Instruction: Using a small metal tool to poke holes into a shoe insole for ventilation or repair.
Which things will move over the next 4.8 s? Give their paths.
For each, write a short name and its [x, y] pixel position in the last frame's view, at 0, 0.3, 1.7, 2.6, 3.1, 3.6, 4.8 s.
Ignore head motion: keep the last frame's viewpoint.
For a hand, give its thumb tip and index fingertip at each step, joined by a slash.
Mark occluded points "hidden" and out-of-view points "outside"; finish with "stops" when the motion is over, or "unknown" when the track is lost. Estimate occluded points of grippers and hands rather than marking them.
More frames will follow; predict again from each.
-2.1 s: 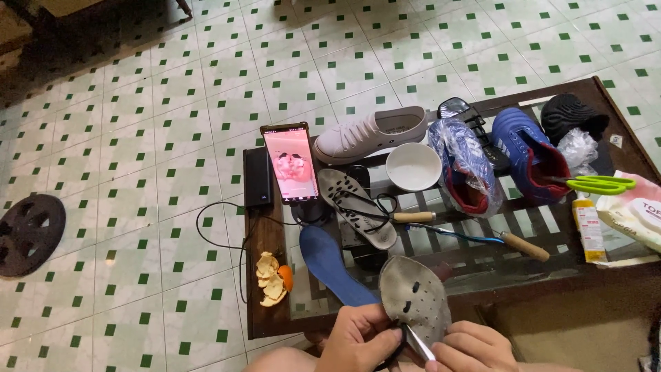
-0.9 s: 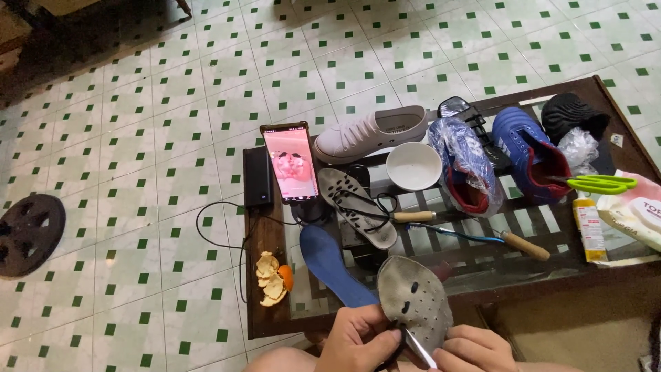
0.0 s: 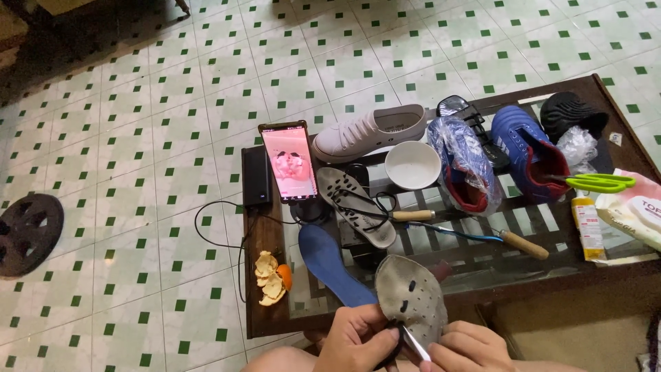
gray perforated insole with black strap: [412, 305] [413, 304] [413, 307] [414, 306] [419, 307] [441, 353] [445, 364]
metal tweezers: [422, 352] [422, 355] [423, 355] [422, 353] [436, 357] outside outside
left hand: [391, 337]/[412, 322] [390, 337]/[410, 324] [391, 341]/[412, 323] [392, 340]/[413, 323] [392, 339]/[413, 323] outside/[427, 362] outside
right hand: [422, 360]/[428, 354] [429, 364]/[434, 356] [424, 362]/[431, 355] [422, 360]/[429, 354] [440, 371]/[448, 362] outside outside

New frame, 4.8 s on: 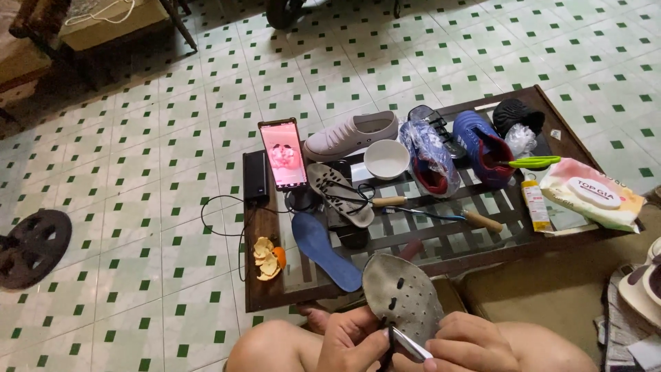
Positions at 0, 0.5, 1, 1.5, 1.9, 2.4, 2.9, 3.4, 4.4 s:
gray perforated insole with black strap: [404, 301] [422, 275] [421, 242] [413, 244] [412, 245] stops
metal tweezers: [419, 350] [429, 327] [432, 282] [420, 293] [420, 301] [421, 299] [419, 300] [416, 303] [415, 307]
left hand: [385, 338]/[402, 318] [395, 310]/[421, 294] [399, 275]/[422, 259] [393, 272]/[412, 255] [394, 273]/[412, 257] [390, 273]/[408, 260] stops
right hand: [457, 367]/[430, 355] [437, 335]/[442, 327] [431, 290]/[440, 283] [430, 299]/[432, 296] [432, 306]/[432, 305] [429, 303]/[433, 300] [425, 305]/[429, 303] [427, 307]/[427, 307] [426, 310]/[427, 310]

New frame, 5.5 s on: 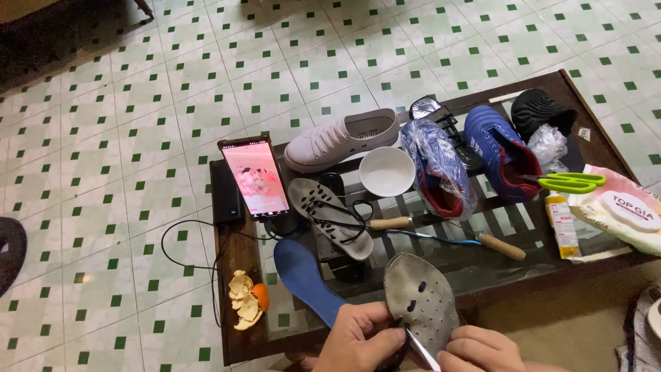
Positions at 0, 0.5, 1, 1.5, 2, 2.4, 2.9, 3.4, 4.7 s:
metal tweezers: [429, 356] [438, 353] [442, 351] [456, 345] [457, 345] [457, 345] [456, 345] [456, 346] [437, 352]
left hand: [398, 337]/[417, 327] [402, 341]/[422, 327] [405, 339]/[425, 323] [404, 336]/[422, 322] [404, 336]/[424, 320] [403, 336]/[425, 318] [402, 339]/[425, 316] [403, 338]/[425, 317] [404, 338]/[423, 325]
right hand: [434, 363]/[439, 358] [445, 362]/[450, 356] [443, 362]/[451, 351] [459, 357]/[465, 354] [459, 356]/[465, 356] [462, 359]/[468, 353] [459, 355]/[467, 357] [461, 360]/[468, 352] [440, 363]/[447, 362]

